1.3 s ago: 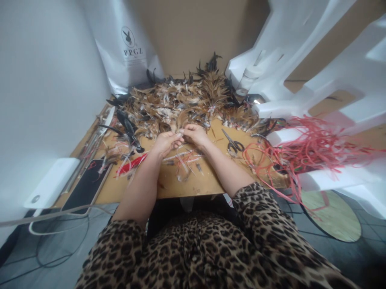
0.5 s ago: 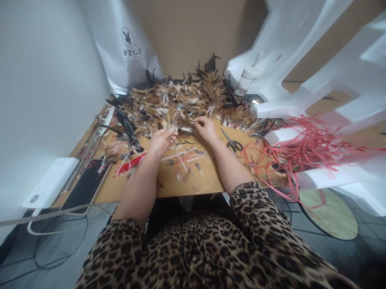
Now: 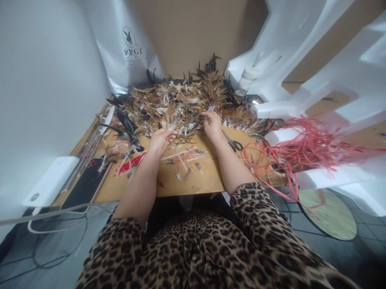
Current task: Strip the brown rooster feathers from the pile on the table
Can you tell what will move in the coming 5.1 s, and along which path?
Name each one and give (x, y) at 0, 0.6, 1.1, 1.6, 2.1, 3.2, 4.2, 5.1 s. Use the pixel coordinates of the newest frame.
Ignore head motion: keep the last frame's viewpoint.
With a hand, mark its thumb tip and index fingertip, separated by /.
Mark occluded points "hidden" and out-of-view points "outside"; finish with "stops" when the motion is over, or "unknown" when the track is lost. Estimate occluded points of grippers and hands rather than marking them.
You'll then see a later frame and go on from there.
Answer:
bunch of brown rooster feathers: (169, 120) (169, 120) (172, 120) (174, 121) (176, 124) (167, 120) (176, 123) (171, 120)
left hand: (173, 128)/(173, 131) (173, 128)/(173, 131) (176, 129)/(176, 132) (178, 130)/(178, 133) (180, 132)/(180, 134) (172, 126)/(172, 127) (181, 133)/(181, 135) (177, 129)/(176, 131)
right hand: (207, 122)/(200, 115) (190, 132)/(191, 134) (191, 126)/(192, 127) (189, 122)/(193, 125) (181, 126)/(185, 129) (182, 132)/(181, 133) (178, 127)/(183, 130) (193, 134)/(192, 135)

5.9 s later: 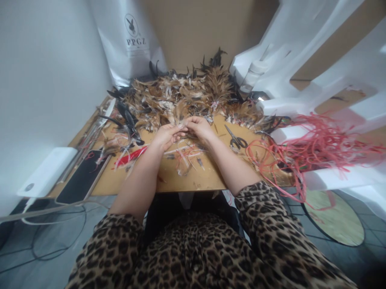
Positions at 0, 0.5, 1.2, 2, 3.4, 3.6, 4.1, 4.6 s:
bunch of brown rooster feathers: (179, 116) (179, 116) (177, 113) (178, 115) (184, 119) (184, 118) (178, 111) (163, 107)
left hand: (184, 126)/(185, 127) (183, 126)/(182, 129) (182, 124)/(183, 126) (183, 125)/(183, 127) (185, 130)/(185, 133) (187, 131)/(187, 133) (180, 122)/(180, 126) (171, 116)/(170, 122)
right hand: (183, 123)/(185, 124) (181, 125)/(183, 127) (184, 119)/(187, 120) (182, 120)/(183, 122) (178, 124)/(186, 130) (179, 124)/(188, 130) (186, 118)/(186, 120) (190, 134)/(190, 135)

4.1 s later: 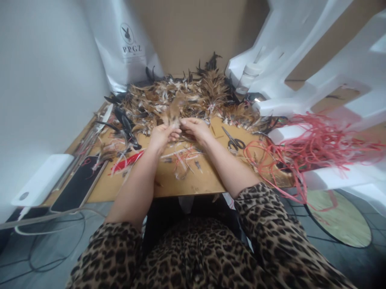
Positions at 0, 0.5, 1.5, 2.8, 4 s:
bunch of brown rooster feathers: (174, 114) (159, 111) (172, 114) (165, 113) (160, 112)
left hand: (177, 125)/(177, 129) (167, 120)/(166, 125) (177, 126)/(181, 127) (172, 121)/(173, 122) (167, 120)/(168, 123)
right hand: (182, 121)/(182, 123) (187, 137)/(187, 138) (181, 135)/(182, 135) (178, 120)/(181, 124) (182, 131)/(182, 131)

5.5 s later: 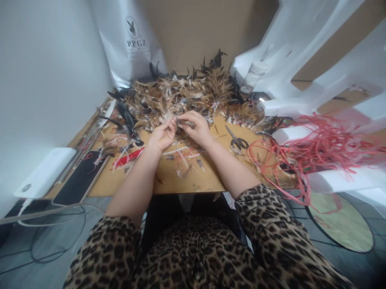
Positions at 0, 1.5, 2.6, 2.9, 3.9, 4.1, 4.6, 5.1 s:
bunch of brown rooster feathers: (167, 111) (174, 113) (178, 115) (179, 114) (173, 111) (171, 111) (167, 111) (170, 110)
left hand: (170, 121)/(172, 116) (180, 125)/(181, 123) (185, 127)/(185, 130) (185, 127)/(186, 130) (179, 122)/(180, 124) (177, 122)/(179, 123) (173, 121)/(176, 119) (176, 123)/(179, 121)
right hand: (181, 124)/(178, 119) (183, 121)/(187, 123) (182, 121)/(187, 124) (183, 121)/(187, 123) (194, 137)/(194, 139) (193, 130)/(191, 131) (190, 123)/(187, 122) (194, 120)/(190, 118)

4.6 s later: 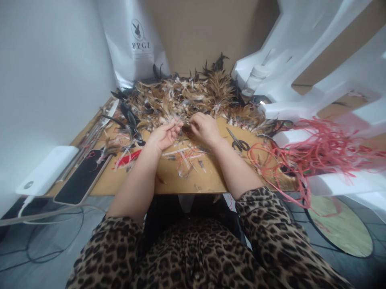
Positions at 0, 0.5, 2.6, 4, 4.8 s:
bunch of brown rooster feathers: (169, 112) (173, 111) (187, 121) (189, 120) (182, 115)
left hand: (175, 122)/(178, 120) (179, 124)/(181, 122) (191, 136)/(190, 140) (188, 133)/(187, 137) (185, 128)/(185, 132)
right hand: (192, 124)/(189, 123) (196, 121)/(192, 119) (184, 130)/(190, 133) (184, 126)/(192, 130) (187, 123)/(187, 125)

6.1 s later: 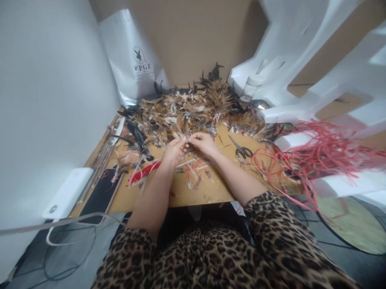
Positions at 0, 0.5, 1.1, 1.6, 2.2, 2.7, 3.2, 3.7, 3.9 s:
bunch of brown rooster feathers: (180, 129) (183, 130) (184, 131) (185, 130) (185, 131) (164, 123) (169, 124) (178, 127) (168, 124)
left hand: (188, 138)/(186, 140) (189, 139)/(187, 141) (191, 141)/(192, 142) (191, 141)/(190, 144) (190, 142)/(190, 145) (174, 132)/(174, 133) (177, 134)/(177, 134) (183, 138)/(184, 138) (174, 134)/(175, 132)
right hand: (188, 140)/(190, 141) (188, 141)/(193, 141) (190, 137)/(191, 138) (189, 136)/(192, 138) (188, 139)/(190, 139) (188, 143)/(189, 144) (191, 146)/(191, 147) (193, 146)/(193, 146) (193, 137)/(194, 136)

